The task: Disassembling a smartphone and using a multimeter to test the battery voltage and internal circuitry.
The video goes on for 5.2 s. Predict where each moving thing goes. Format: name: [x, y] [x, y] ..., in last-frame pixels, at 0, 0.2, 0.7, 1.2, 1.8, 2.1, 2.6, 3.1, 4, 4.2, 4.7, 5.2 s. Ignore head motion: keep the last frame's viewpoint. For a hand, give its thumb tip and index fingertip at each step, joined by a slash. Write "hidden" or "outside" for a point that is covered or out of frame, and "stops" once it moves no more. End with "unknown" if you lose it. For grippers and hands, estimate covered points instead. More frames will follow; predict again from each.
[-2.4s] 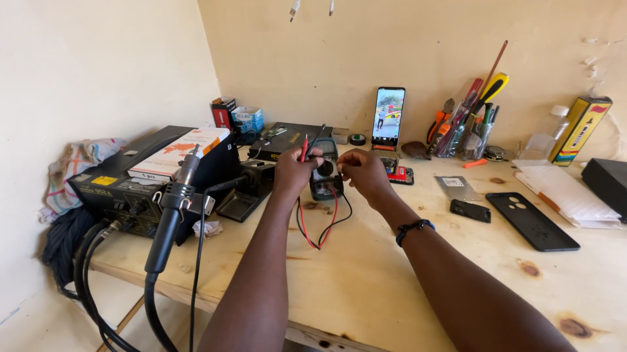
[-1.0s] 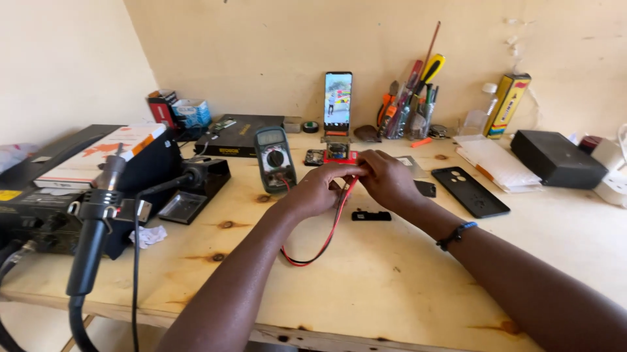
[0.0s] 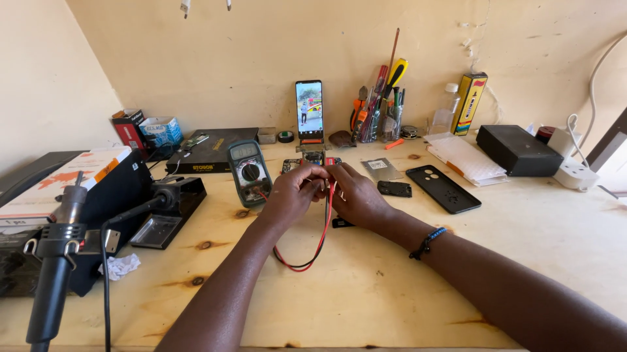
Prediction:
red multimeter probe: [332, 183] [332, 179] [346, 166] [328, 164] [328, 177] [329, 178] [351, 173] [372, 158] [334, 183] [330, 168] [300, 146] [227, 130]
black multimeter probe: [323, 184] [312, 179] [326, 178] [331, 182] [334, 163] [312, 169] [242, 146] [199, 147] hidden hidden [347, 183] [367, 157]
left hand: [322, 182]/[328, 174] [311, 170]/[314, 163] [321, 176]/[329, 172] [332, 173]/[338, 175] [345, 198]/[325, 159] [325, 160]/[318, 153] [215, 126]/[259, 125] [172, 128]/[208, 118] [346, 179]/[350, 186] [344, 185]/[348, 177] [309, 153]/[318, 152] [237, 130]/[236, 125]
right hand: [329, 191]/[325, 174] [335, 178]/[324, 165] [342, 172]/[332, 146] [343, 182]/[333, 141] [336, 171]/[316, 159] [332, 181]/[321, 172] [336, 170]/[345, 176] [362, 152]/[365, 160] [322, 188]/[313, 154] [342, 175]/[325, 141] [340, 172]/[329, 170] [361, 145]/[341, 143]

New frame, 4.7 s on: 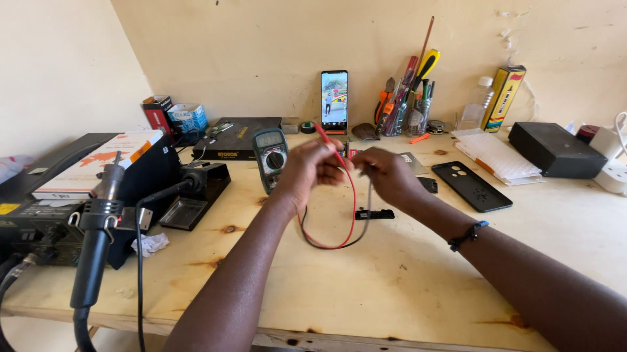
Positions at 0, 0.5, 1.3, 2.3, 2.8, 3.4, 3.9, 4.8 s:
red multimeter probe: [324, 136] [253, 118] [332, 163] [343, 180] [355, 159] [392, 172] [387, 184] [383, 162]
black multimeter probe: [369, 176] [393, 150] [341, 152] [336, 154] [329, 131] [372, 160] [350, 160] [337, 177]
narrow black phone speaker module: [374, 214] [374, 214] [374, 214] [374, 214] [374, 214] [374, 214] [374, 214] [364, 201]
left hand: [334, 144]/[342, 143] [263, 118]/[262, 113] [358, 176]/[364, 166] [321, 134]/[344, 157] [337, 152]/[349, 155] [360, 179]/[366, 189] [352, 162]/[355, 151] [352, 195]/[354, 188]
right hand: [363, 164]/[352, 162] [387, 138]/[367, 135] [339, 154]/[331, 145] [346, 159]/[333, 149] [367, 167]/[360, 156] [385, 159]/[371, 148] [364, 175]/[355, 167] [380, 167]/[371, 160]

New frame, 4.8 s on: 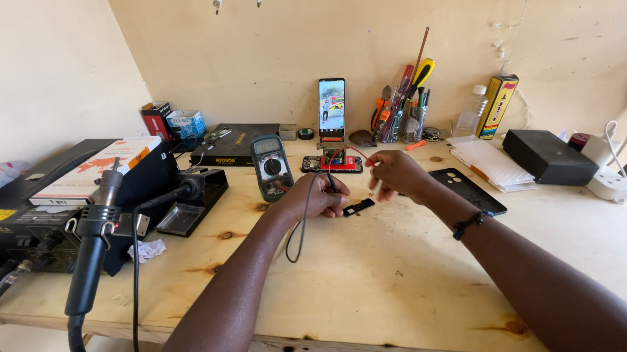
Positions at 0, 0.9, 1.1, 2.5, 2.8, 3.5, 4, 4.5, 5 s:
red multimeter probe: [377, 168] [357, 182] [353, 187] [362, 176] stops
narrow black phone speaker module: [359, 207] [349, 205] [349, 207] [343, 202] stops
right hand: [374, 173]/[366, 167] [355, 186]/[352, 190] [347, 173]/[342, 183] [347, 191]/[350, 182] stops

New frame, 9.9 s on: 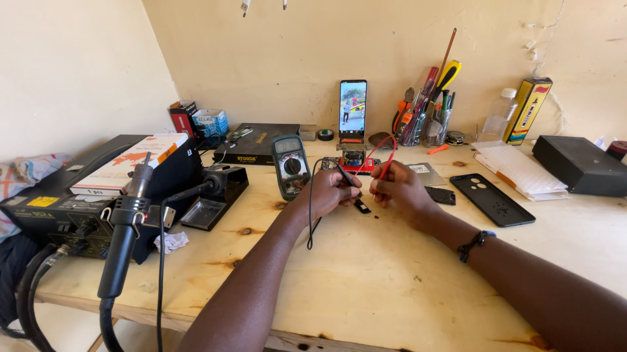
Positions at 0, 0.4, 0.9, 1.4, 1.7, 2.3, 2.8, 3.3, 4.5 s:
red multimeter probe: [385, 170] [355, 168] [374, 157] [347, 182] [323, 148] [248, 160] hidden hidden [251, 181]
black multimeter probe: [346, 176] [348, 167] [296, 146] [329, 181] [307, 160] hidden hidden hidden hidden
left hand: [358, 192]/[360, 185] [361, 181]/[359, 182] [306, 146]/[306, 138] [346, 193]/[345, 188] [317, 166]/[320, 165] [268, 171]/[252, 174] [263, 160]/[266, 156] [294, 168]/[291, 161] [293, 160]/[287, 162]
right hand: [371, 185]/[371, 177] [362, 193]/[360, 177] [389, 163]/[379, 157] [373, 176]/[361, 168] [365, 176]/[366, 146] [352, 204]/[342, 197] [340, 217]/[320, 207] [337, 223]/[316, 214] [326, 242]/[311, 241]

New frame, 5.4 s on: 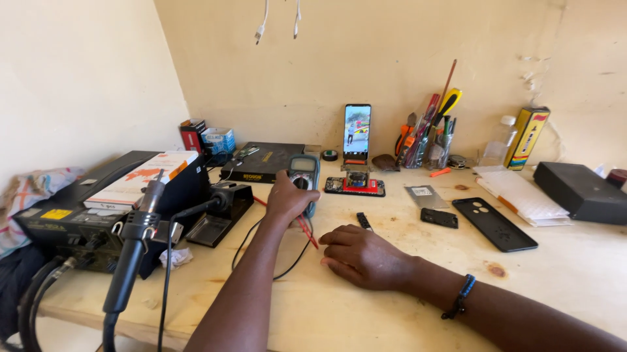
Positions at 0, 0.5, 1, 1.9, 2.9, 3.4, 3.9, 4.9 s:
teal digital multimeter: [302, 184] [272, 167] [302, 211] [281, 204] stops
black phone back cover: [495, 224] [495, 224] [495, 224] [495, 224] [490, 225] [473, 229] [439, 234] [429, 241]
small black motherboard cover: [439, 218] [439, 218] [439, 218] [439, 218] [439, 218] [439, 218] [439, 218] [390, 212]
left hand: [318, 194]/[289, 175] [286, 163]/[262, 157] [312, 224]/[303, 208] [350, 201]/[356, 197] [354, 196]/[355, 195] [355, 197]/[357, 193] [357, 199]/[359, 195] [357, 202]/[358, 201]
right hand: [324, 261]/[328, 259] [324, 263]/[330, 260] [325, 261]/[330, 260] [384, 205]/[378, 206] [490, 201]/[487, 203] [473, 210]/[475, 209] [444, 220]/[449, 218] [381, 217]/[395, 212]

